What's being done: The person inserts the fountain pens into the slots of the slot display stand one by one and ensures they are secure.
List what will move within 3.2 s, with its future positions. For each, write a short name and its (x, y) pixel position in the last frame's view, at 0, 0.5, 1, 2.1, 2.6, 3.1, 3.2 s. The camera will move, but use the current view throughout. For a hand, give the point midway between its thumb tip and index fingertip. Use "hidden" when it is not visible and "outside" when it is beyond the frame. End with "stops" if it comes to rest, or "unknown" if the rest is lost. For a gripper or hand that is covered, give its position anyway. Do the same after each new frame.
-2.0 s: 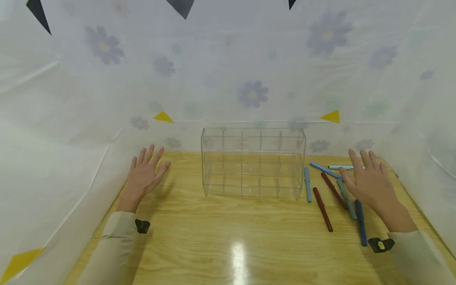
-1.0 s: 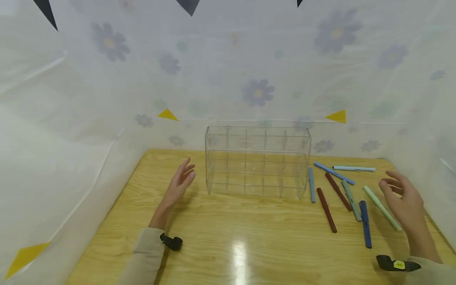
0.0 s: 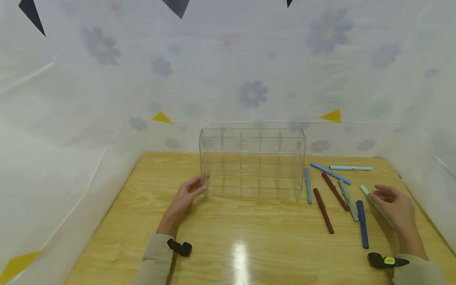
light green fountain pen: (376, 206) (377, 204) (376, 200) (376, 190) (367, 185) (354, 177) (351, 177)
right hand: (375, 192) (372, 195) (373, 192) (382, 172) (379, 169) (373, 165) (369, 164)

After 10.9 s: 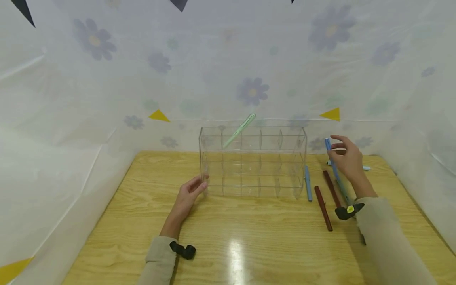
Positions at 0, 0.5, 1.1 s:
bright blue fountain pen: (333, 160) (333, 142) (330, 125)
right hand: (332, 142) (339, 125) (344, 108)

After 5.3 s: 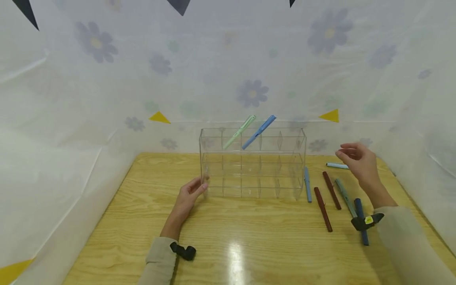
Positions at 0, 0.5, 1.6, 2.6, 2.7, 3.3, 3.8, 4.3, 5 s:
pale blue fountain pen: (347, 167) (347, 167) (347, 167) (345, 159) (344, 156) (341, 150) (337, 147) (333, 139) (311, 121)
right hand: (340, 150) (343, 156) (338, 167) (339, 155) (338, 152) (339, 143) (334, 141) (338, 122) (326, 108)

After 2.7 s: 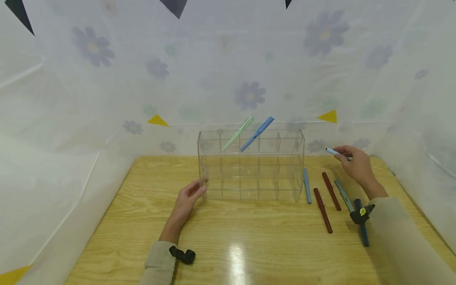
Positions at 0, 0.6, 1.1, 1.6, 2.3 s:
pale blue fountain pen: (343, 157) (340, 151) (335, 148) (332, 140) (309, 123)
right hand: (337, 152) (338, 144) (333, 142) (336, 123) (324, 109)

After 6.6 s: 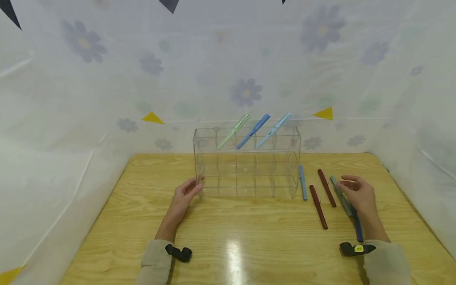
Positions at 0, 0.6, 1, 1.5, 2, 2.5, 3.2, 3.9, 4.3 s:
gray-green fountain pen: (341, 196) (341, 196) (342, 195) (347, 190) (349, 180) (337, 175) (314, 174) (289, 163) (268, 156)
right hand: (340, 181) (337, 184) (337, 184) (346, 176) (358, 162) (349, 160) (327, 160) (304, 148) (285, 141)

